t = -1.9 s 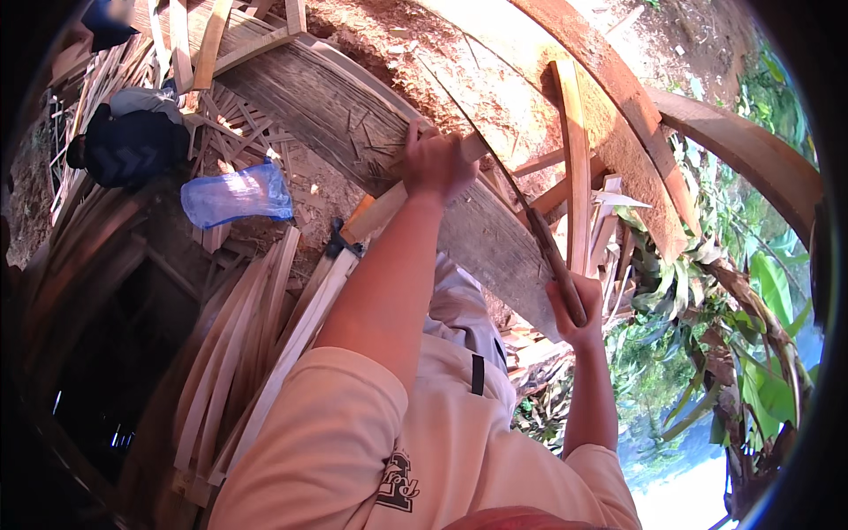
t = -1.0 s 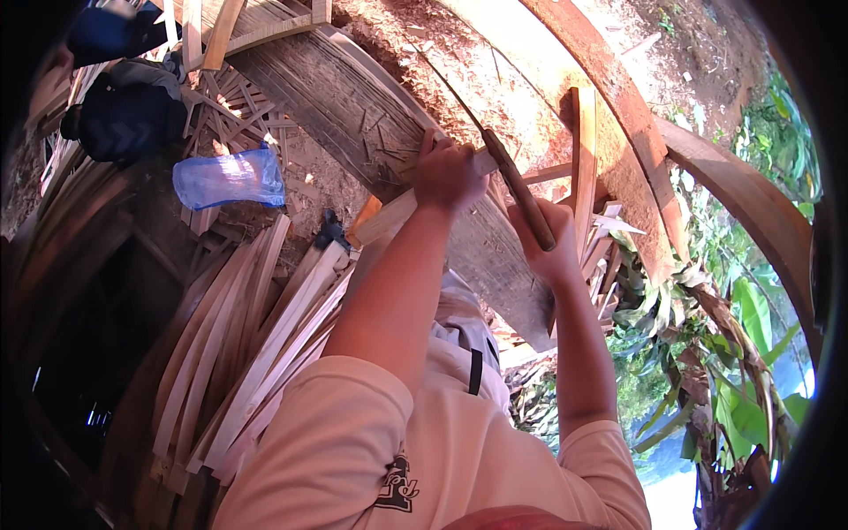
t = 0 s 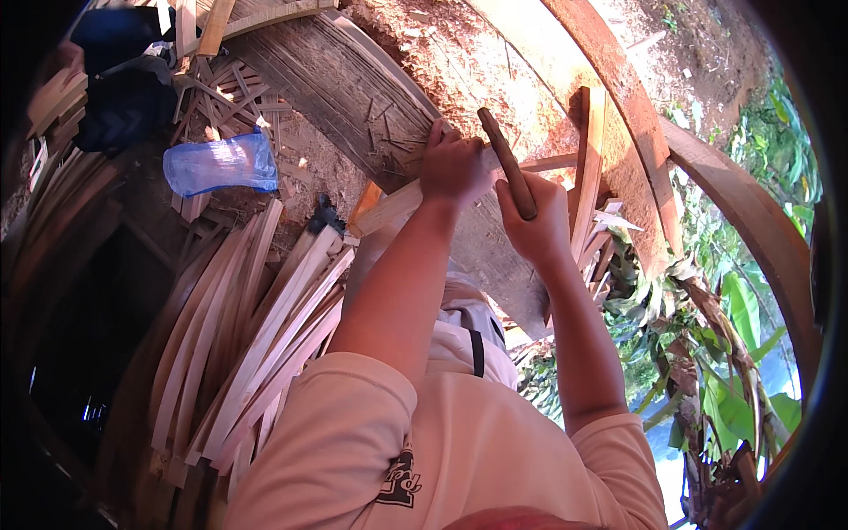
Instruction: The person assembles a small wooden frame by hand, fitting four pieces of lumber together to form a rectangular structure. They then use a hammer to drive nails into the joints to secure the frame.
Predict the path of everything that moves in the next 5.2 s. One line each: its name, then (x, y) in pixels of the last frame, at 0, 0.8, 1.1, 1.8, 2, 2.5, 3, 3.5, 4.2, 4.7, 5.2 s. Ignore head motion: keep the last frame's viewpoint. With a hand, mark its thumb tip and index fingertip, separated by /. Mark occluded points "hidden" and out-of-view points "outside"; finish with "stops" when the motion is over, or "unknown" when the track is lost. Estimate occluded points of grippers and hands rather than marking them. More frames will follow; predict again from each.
hand saw with wooden handle: (485, 117) (572, 294) (564, 293) (562, 283) (568, 290) (512, 164) (508, 160) (543, 254) (543, 257) (558, 262) (554, 287)
right hand: (502, 185)/(515, 202) (578, 393)/(583, 405) (569, 391)/(575, 399) (576, 381)/(583, 393) (583, 388)/(590, 400) (536, 250)/(544, 267) (531, 239)/(541, 249) (558, 354)/(568, 370) (551, 340)/(557, 348) (561, 364)/(559, 371) (563, 390)/(567, 406)

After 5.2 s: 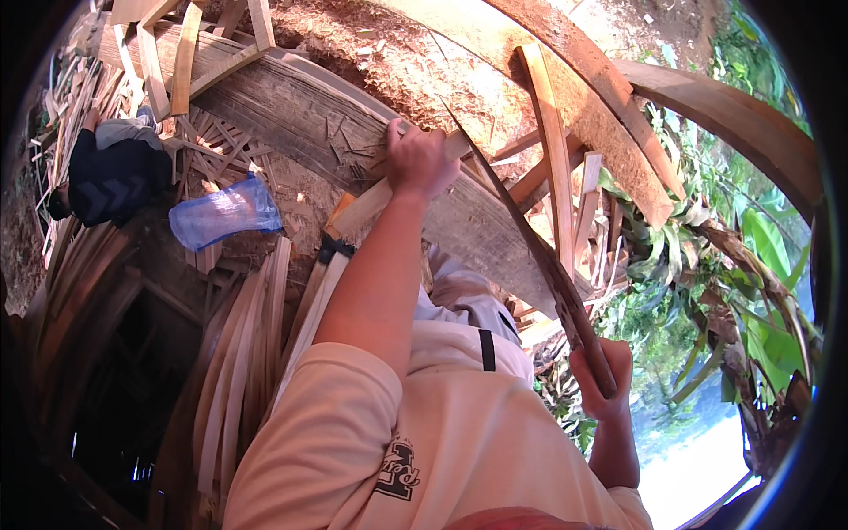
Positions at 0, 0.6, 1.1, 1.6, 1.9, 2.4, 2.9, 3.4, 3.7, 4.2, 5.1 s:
hand saw with wooden handle: (539, 248) (525, 220) (486, 158) (455, 118) (472, 137) (481, 147) (458, 115) (543, 277) (487, 177) (498, 170) (472, 129)
right hand: (574, 355)/(584, 371) (561, 308)/(568, 320) (519, 231)/(530, 246) (476, 151)/(486, 165) (497, 179)/(501, 193) (514, 172)/(515, 184) (483, 181)/(492, 192) (559, 356)/(571, 362) (519, 256)/(530, 268) (538, 256)/(554, 272) (507, 179)/(515, 197)

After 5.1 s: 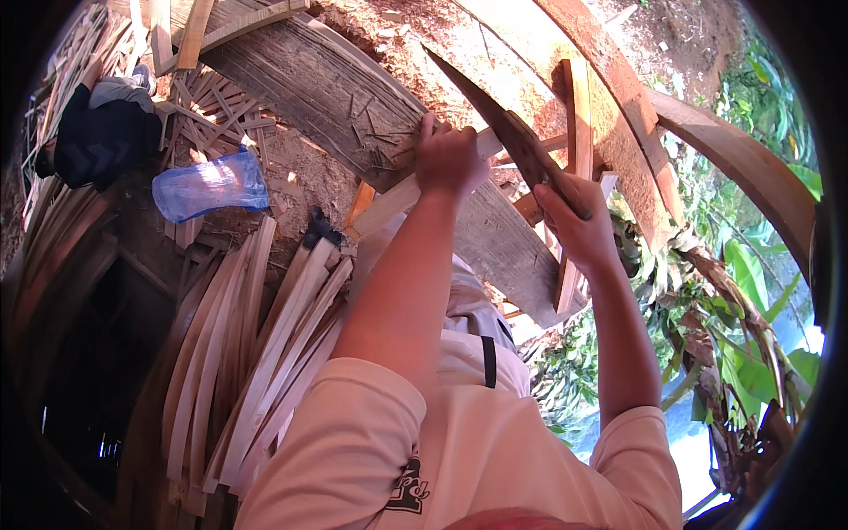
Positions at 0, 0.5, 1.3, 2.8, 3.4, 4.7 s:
hand saw with wooden handle: (510, 134) (564, 234) (591, 266) (565, 164) (519, 136) (586, 244)
right hand: (539, 190)/(543, 210) (578, 308)/(585, 315) (620, 363)/(626, 381) (529, 222)/(541, 235) (534, 212)/(545, 227) (598, 321)/(602, 335)

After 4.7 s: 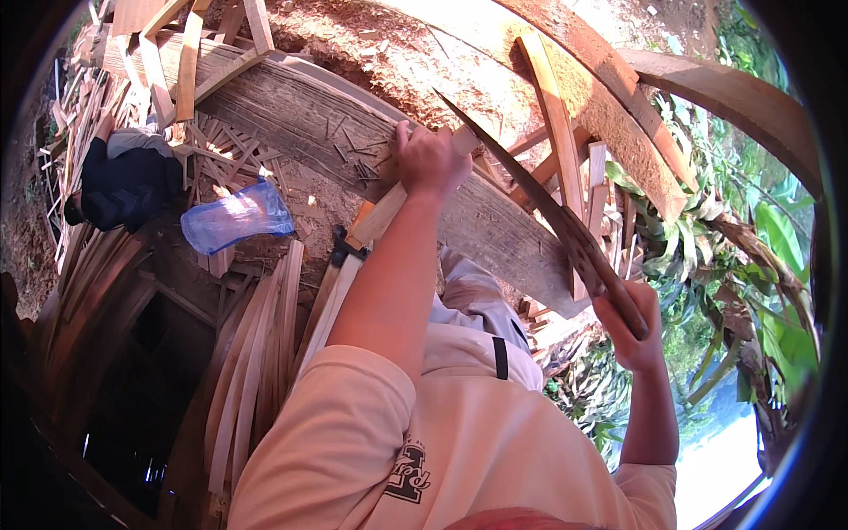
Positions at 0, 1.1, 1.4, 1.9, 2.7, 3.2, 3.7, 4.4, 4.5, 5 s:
hand saw with wooden handle: (556, 216) (591, 263) (573, 349) (551, 403) (499, 130) (506, 124) stops
L-shaped wooden frame half: (382, 215) (376, 214) (380, 206) (379, 211) (235, 258) (155, 291) (191, 297) (502, 242) (501, 268) (440, 284)
L-shaped wooden frame half: (189, 53) (189, 53) (189, 53) (189, 53) (189, 53) (189, 53) (189, 53) (189, 53) (189, 25) (215, 14)
left hand: (454, 144)/(446, 148) (459, 149)/(442, 141) (463, 140)/(449, 123) (456, 205)/(442, 180) (271, 315)/(256, 306) (165, 291)/(148, 284) (98, 349)/(100, 345) (226, 72)/(216, 52) (219, 57)/(202, 49) (237, 44)/(234, 44)
right hand: (594, 300)/(602, 314) (587, 338)/(593, 353) (560, 388)/(563, 400) (548, 379)/(557, 384) (502, 217)/(506, 200) (343, 275)/(353, 259) (253, 224)/(266, 213) (514, 249)/(516, 239) (506, 264)/(510, 256) (445, 280)/(449, 269)

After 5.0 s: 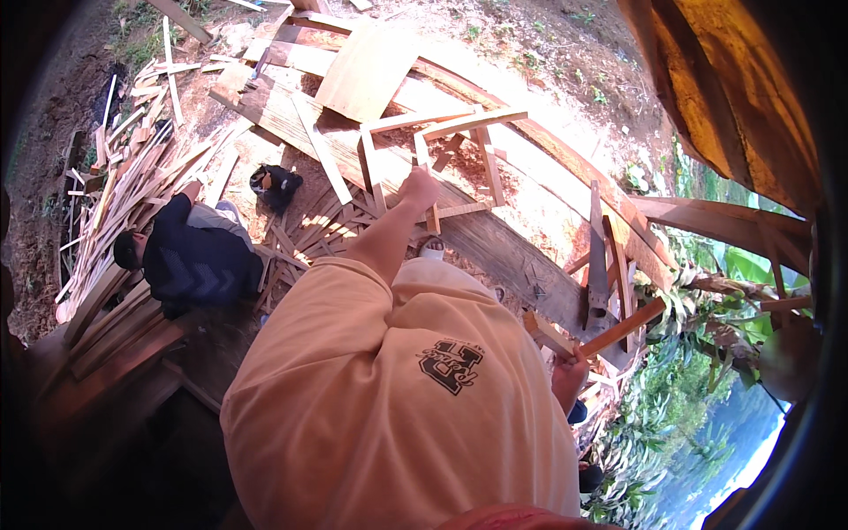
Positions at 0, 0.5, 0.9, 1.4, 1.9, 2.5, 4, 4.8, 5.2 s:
L-shaped wooden frame half: (572, 352) (581, 325) (582, 334) (577, 336) (573, 333) (572, 331) (568, 341) (560, 339) (559, 339)
L-shaped wooden frame half: (421, 147) (366, 137) (370, 140) (367, 140) stops
left hand: (432, 181)/(419, 178) (384, 168)/(370, 171) (381, 172)/(370, 174) (378, 171)/(366, 173) stops
right hand: (578, 348)/(575, 343) (584, 320)/(585, 319) (585, 330)/(589, 328) (581, 331)/(586, 328) (579, 327)/(583, 328) (578, 327)/(582, 326) (574, 335)/(575, 335) (567, 336)/(569, 335) (565, 335)/(568, 335)

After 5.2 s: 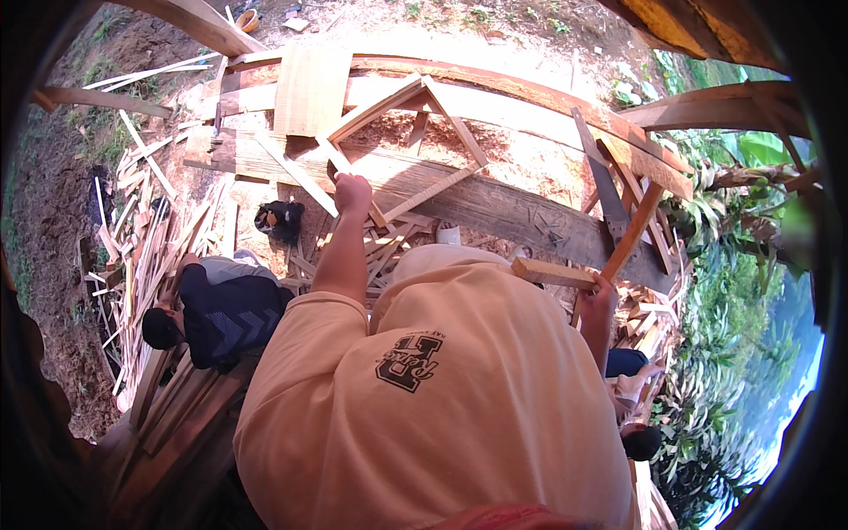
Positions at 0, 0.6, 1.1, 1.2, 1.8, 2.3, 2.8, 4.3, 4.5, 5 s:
L-shaped wooden frame half: (591, 281) (592, 271) (591, 219) (586, 212) (581, 189) (593, 200) (584, 194) (549, 196) (531, 209) (527, 199)
L-shaped wooden frame half: (331, 152) (332, 150) (330, 150) (338, 148) (397, 87) (447, 92) (428, 104) (386, 126) (378, 146) (299, 216)
left hand: (355, 175)/(345, 181) (361, 176)/(344, 180) (358, 168)/(353, 173) (365, 164)/(358, 168) (439, 132)/(432, 124) (478, 151)/(473, 142) (462, 161)/(455, 150) (424, 175)/(418, 170) (413, 192)/(408, 189) (345, 237)/(342, 238)
right hand: (596, 275)/(599, 274) (598, 266)/(607, 265) (599, 211)/(613, 212) (590, 201)/(609, 204) (592, 175)/(615, 177) (603, 186)/(622, 186) (593, 179)/(618, 176) (553, 182)/(579, 178) (532, 195)/(555, 192) (531, 183)/(553, 177)

